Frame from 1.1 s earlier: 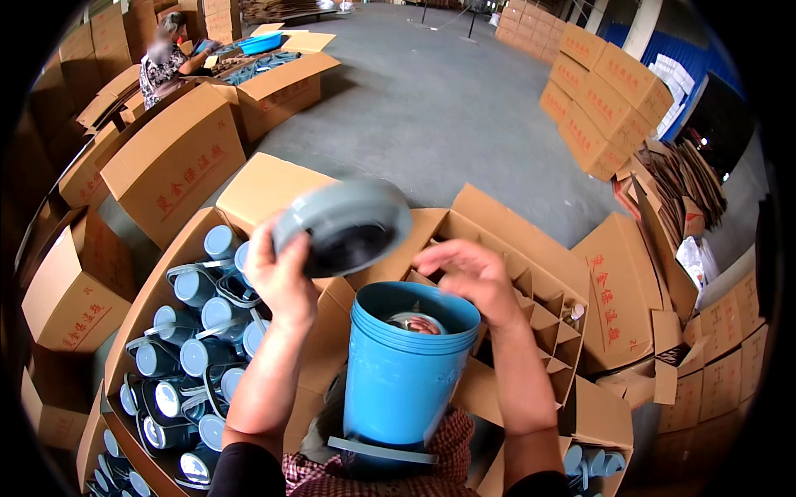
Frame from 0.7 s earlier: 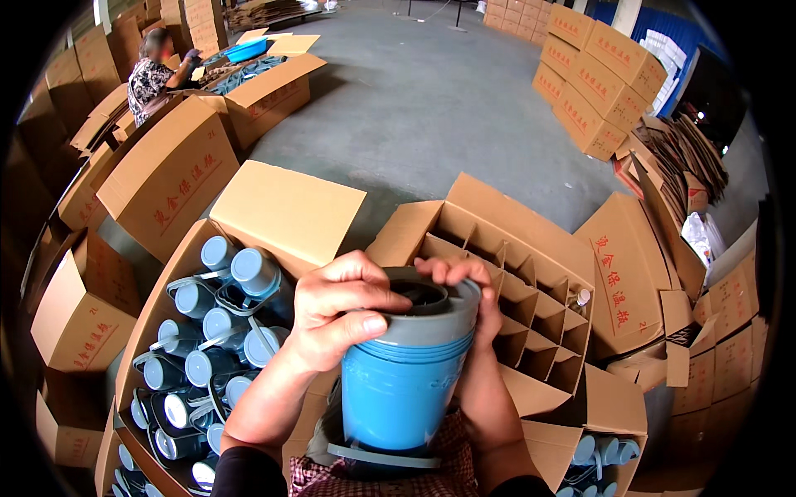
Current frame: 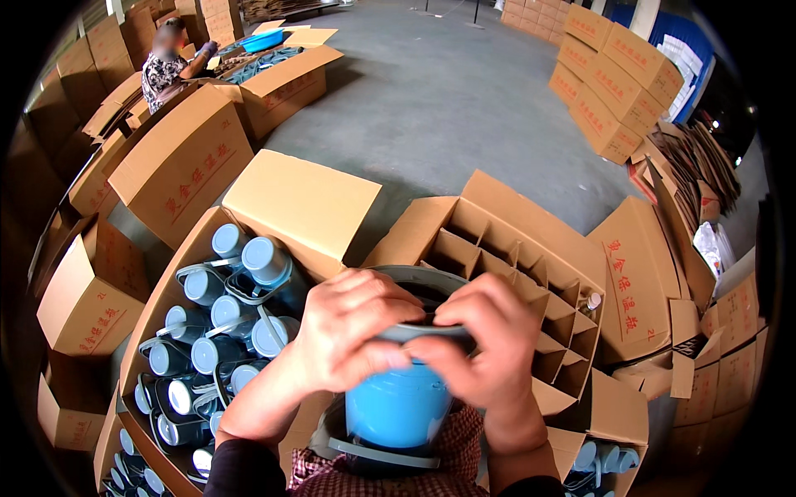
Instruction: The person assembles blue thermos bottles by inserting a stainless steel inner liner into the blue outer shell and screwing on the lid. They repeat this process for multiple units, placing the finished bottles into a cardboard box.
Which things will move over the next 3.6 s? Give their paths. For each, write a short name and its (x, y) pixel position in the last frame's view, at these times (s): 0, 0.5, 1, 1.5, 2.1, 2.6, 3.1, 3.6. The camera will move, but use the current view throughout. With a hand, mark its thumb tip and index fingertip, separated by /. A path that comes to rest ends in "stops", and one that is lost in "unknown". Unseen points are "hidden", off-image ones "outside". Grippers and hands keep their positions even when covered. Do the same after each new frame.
blue thermos shell: (398, 398) (411, 383) (415, 400) (407, 387) (411, 392) (413, 414) (396, 468) (406, 382)
grey round screw-on lid: (417, 304) (431, 308) (447, 304) (431, 310) (452, 312) (443, 346) (452, 427) (405, 284)
left hand: (416, 359)/(416, 307) (397, 307)/(410, 298) (473, 346)/(455, 313) (416, 328)/(415, 313) (446, 347)/(429, 315) (371, 272)/(406, 284) (450, 352)/(470, 367) (351, 360)/(372, 358)
right hand: (424, 335)/(460, 311) (533, 276)/(461, 237) (529, 269)/(453, 231) (537, 303)/(453, 254) (541, 280)/(452, 264) (539, 355)/(464, 344) (458, 428)/(459, 398) (510, 399)/(492, 367)

